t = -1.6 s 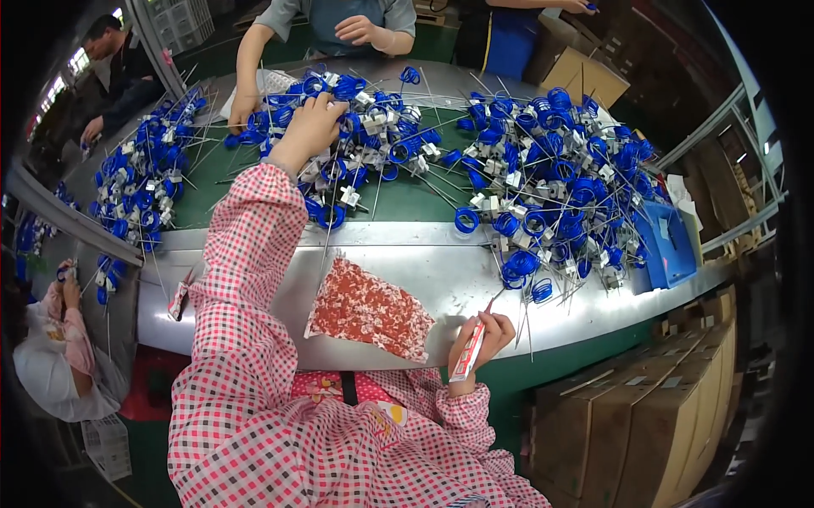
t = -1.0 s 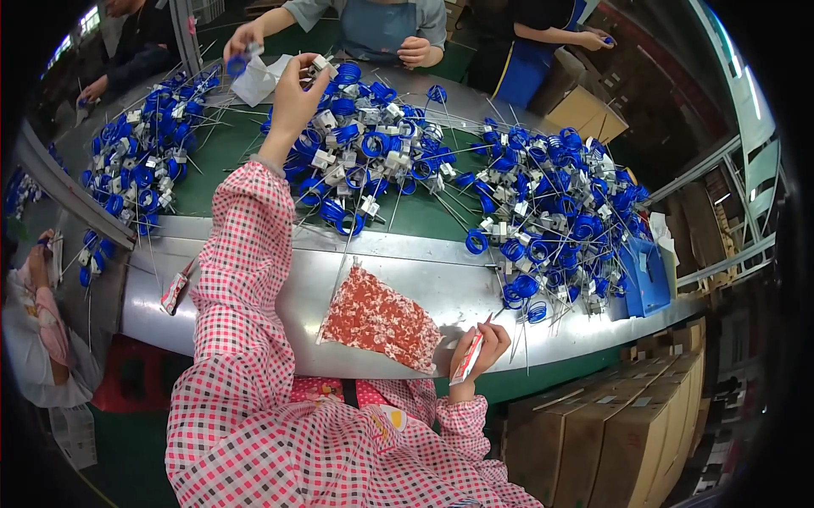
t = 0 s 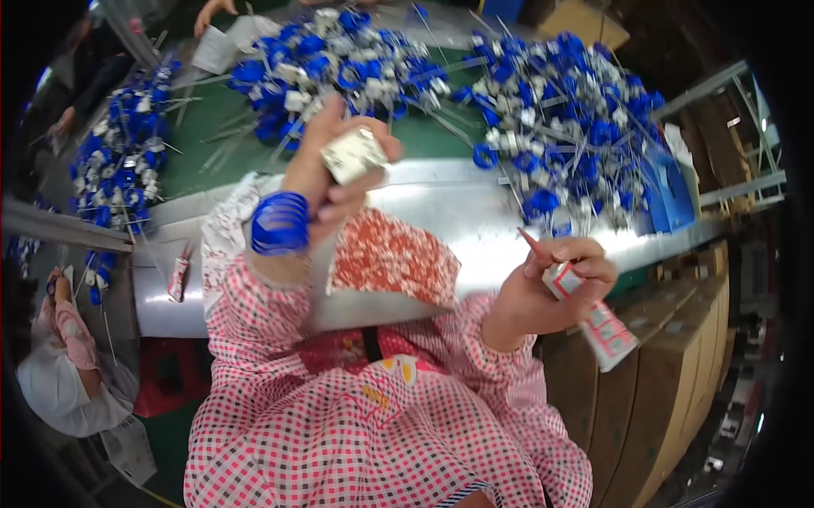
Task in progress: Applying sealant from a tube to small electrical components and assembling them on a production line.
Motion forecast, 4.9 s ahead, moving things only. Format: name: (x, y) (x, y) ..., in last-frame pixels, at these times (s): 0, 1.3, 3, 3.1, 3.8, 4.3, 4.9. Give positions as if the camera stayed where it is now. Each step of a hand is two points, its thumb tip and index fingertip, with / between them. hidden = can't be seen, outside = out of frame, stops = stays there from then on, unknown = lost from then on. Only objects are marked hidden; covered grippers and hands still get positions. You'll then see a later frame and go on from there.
red and white sealant tube: (588, 311) (556, 373) (558, 358) (558, 357) (555, 327) (559, 317) (613, 306)
white thermostat with blue coil: (352, 156) (473, 306) (460, 308) (460, 308) (455, 300) (455, 291) (455, 260)
left hand: (328, 89)/(383, 139) (468, 218)/(493, 304) (459, 234)/(476, 308) (459, 235)/(475, 308) (460, 235)/(472, 301) (457, 227)/(475, 292) (464, 208)/(484, 252)
right hand: (604, 279)/(580, 269) (602, 411)/(563, 348) (595, 378)/(578, 341) (596, 375)/(579, 340) (601, 337)/(567, 296) (607, 324)/(576, 285) (640, 321)/(622, 287)

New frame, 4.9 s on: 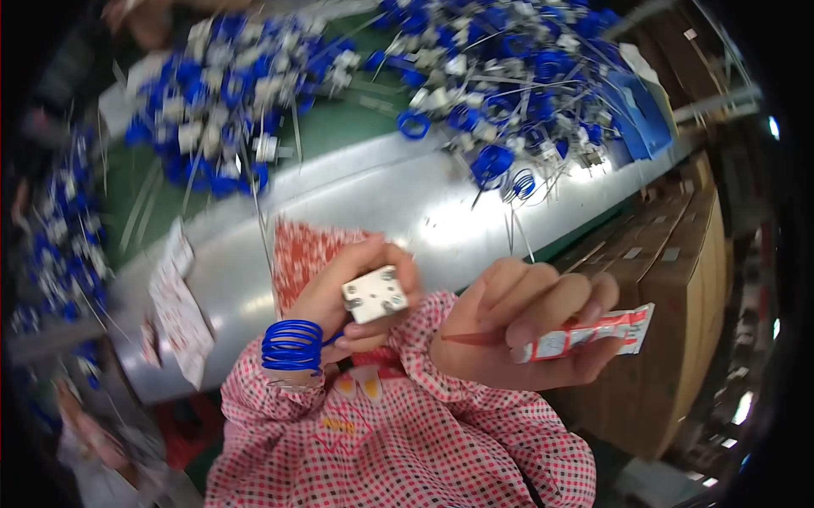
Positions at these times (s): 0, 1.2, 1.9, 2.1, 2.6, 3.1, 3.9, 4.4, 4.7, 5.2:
red and white sealant tube: (582, 335) (593, 300) (578, 314) (573, 311) (566, 315) (513, 418) (445, 437) (407, 432) (419, 441) (423, 428)
white thermostat with blue coil: hidden hidden (97, 209) (126, 272) (144, 306) (317, 339) (379, 360) (380, 356) (381, 350) (381, 344)
left hand: (372, 226)/(408, 276) (272, 46)/(261, 49) (76, 207)/(83, 184) (110, 275)/(103, 251) (144, 312)/(137, 283) (256, 289)/(351, 308) (324, 294)/(410, 337) (329, 293)/(412, 338) (325, 284)/(411, 329) (321, 273)/(406, 317)
right hand: (623, 345)/(593, 316) (614, 295)/(586, 271) (600, 303)/(575, 279) (597, 297)/(571, 272) (594, 298)/(564, 271) (555, 405)/(521, 399) (426, 420)/(477, 418) (405, 415)/(405, 432) (457, 464)/(404, 434) (461, 456)/(408, 426)

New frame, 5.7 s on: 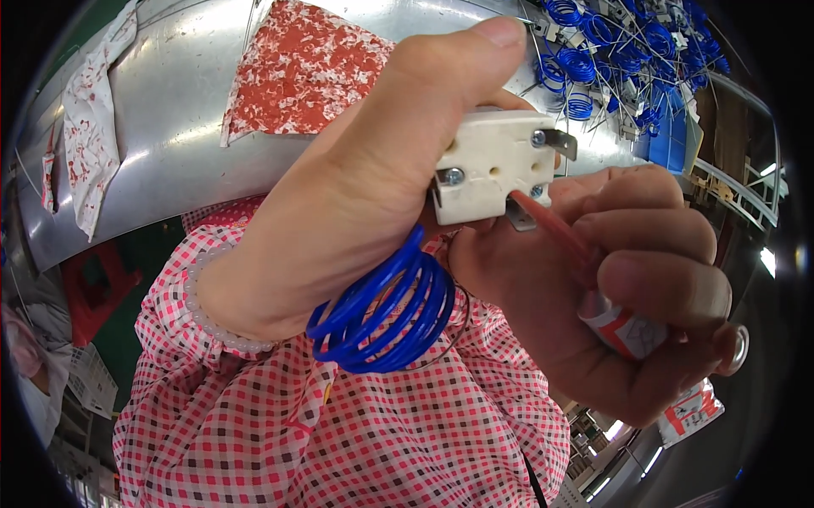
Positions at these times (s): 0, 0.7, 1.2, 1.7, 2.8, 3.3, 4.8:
red and white sealant tube: (642, 348) (672, 313) (682, 303) (688, 282) (655, 222) (632, 274) (408, 148)
white thermostat with blue coil: (493, 168) (498, 181) (505, 198) (507, 201) (507, 9) hidden hidden
red-stained cloth: (305, 74) (305, 74) (305, 74) (305, 74) (305, 74) (305, 74) (328, 63)
left hand: outside/(527, 151) (471, 4)/(530, 163) (515, 1)/(548, 180) (511, 23)/(530, 195) outside/(539, 11) unknown
right hand: (700, 379)/(663, 284) (692, 344)/(680, 296) (722, 326)/(732, 295) (722, 308)/(722, 255) (672, 252)/(679, 194) (616, 258)/(611, 234) (356, 112)/(369, 103)

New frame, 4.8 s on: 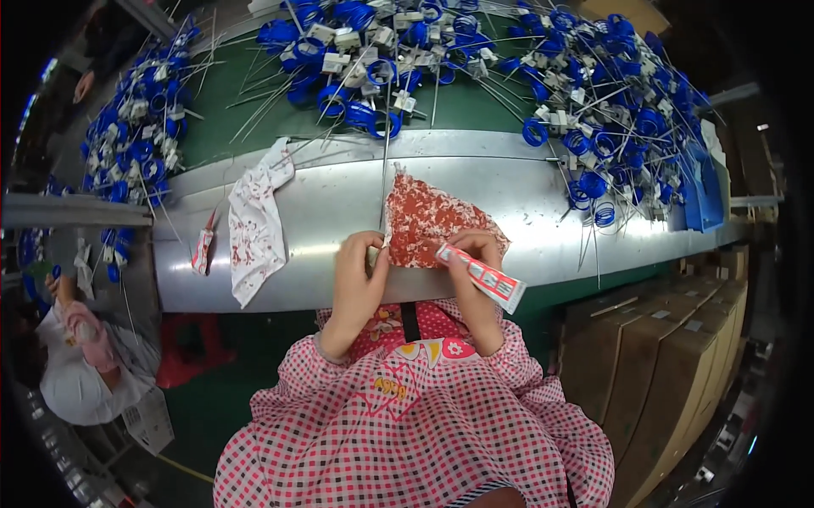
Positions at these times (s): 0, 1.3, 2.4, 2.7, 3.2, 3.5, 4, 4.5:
red and white sealant tube: (483, 276) (524, 258) (524, 267) (429, 273) (432, 250) stops
white thermostat with blue coil: hidden hidden (514, 64) hidden hidden hidden (622, 181) (666, 248)
red-stained cloth: (439, 226) (415, 246) stops
left hand: (384, 253)/(378, 240) (494, 81)/(496, 71) (486, 67)/(501, 62) (484, 65)/(488, 58) (483, 64)/(497, 59) (565, 72)/(590, 64) (610, 179)/(656, 173) (503, 199)/(541, 185)
right hand: (455, 254)/(462, 248) (519, 233)/(514, 234) (513, 240)/(509, 237) (433, 247)/(430, 225) (520, 187)/(526, 164) (571, 197)/(584, 182) (613, 192)/(633, 176) (669, 247)/(668, 246)

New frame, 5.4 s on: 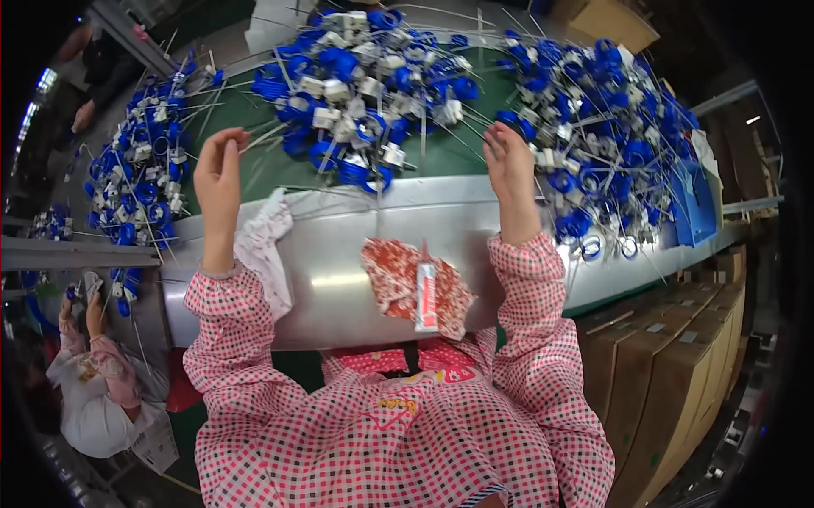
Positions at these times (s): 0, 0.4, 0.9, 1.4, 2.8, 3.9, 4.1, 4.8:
heap of thermostats with blue coils: (360, 91) (360, 91) (357, 97) (358, 98) (332, 103) (329, 108) (331, 112) (379, 124)
left hand: (230, 142)/(238, 132) (213, 82)/(228, 79) (262, 73)/(269, 59) (280, 56)/(283, 54) (287, 73)/(298, 70) (222, 113)/(227, 109) (214, 118)/(220, 113) (242, 198)/(252, 181)
right hand: (503, 133)/(500, 121) (503, 91)/(498, 88) (489, 82)/(491, 75) (505, 93)/(511, 92) (418, 62)/(407, 44) (453, 137)/(456, 138) (445, 152)/(450, 155) (526, 186)/(530, 181)

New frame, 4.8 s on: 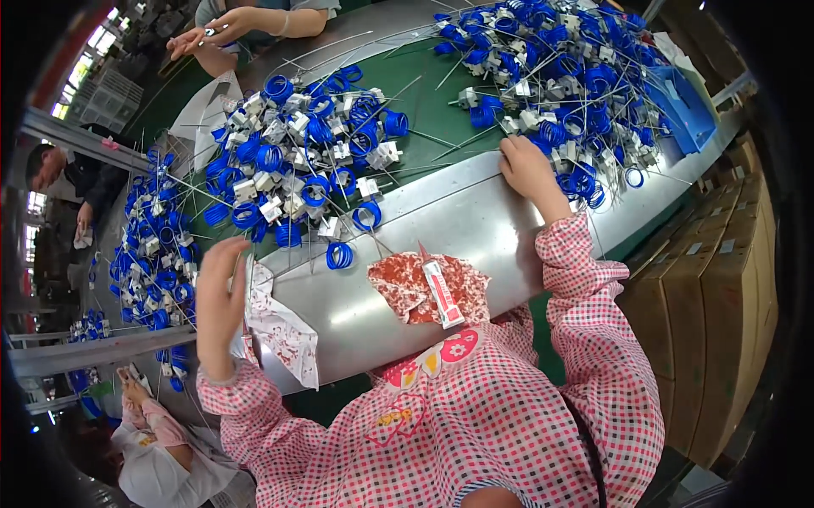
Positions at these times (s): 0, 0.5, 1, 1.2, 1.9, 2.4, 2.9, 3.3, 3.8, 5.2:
red and white sealant tube: (441, 292) (441, 292) (441, 292) (435, 283) (490, 273) (488, 264) (488, 257) (481, 255) (537, 233) (478, 171)
white thermostat with blue coil: hidden hidden hidden hidden (372, 190) (371, 160) (281, 127) (278, 123) (171, 130) (397, 264)
left hand: (238, 261)/(242, 244) (425, 184)/(431, 162) (361, 223)/(372, 204) (348, 219)/(355, 203) (370, 195)/(375, 173) (364, 169)/(375, 147) (284, 133)/(279, 118) (286, 141)/(276, 117) (185, 134)/(162, 115) (425, 275)/(400, 234)
right hand: (504, 158)/(506, 151) (473, 146)/(467, 132) (461, 286)/(442, 272) (455, 318)/(434, 314) (487, 265)/(495, 256) (498, 244)/(485, 253) (488, 241)/(485, 245) (475, 245)/(473, 249) (527, 225)/(530, 204) (474, 152)/(452, 163)

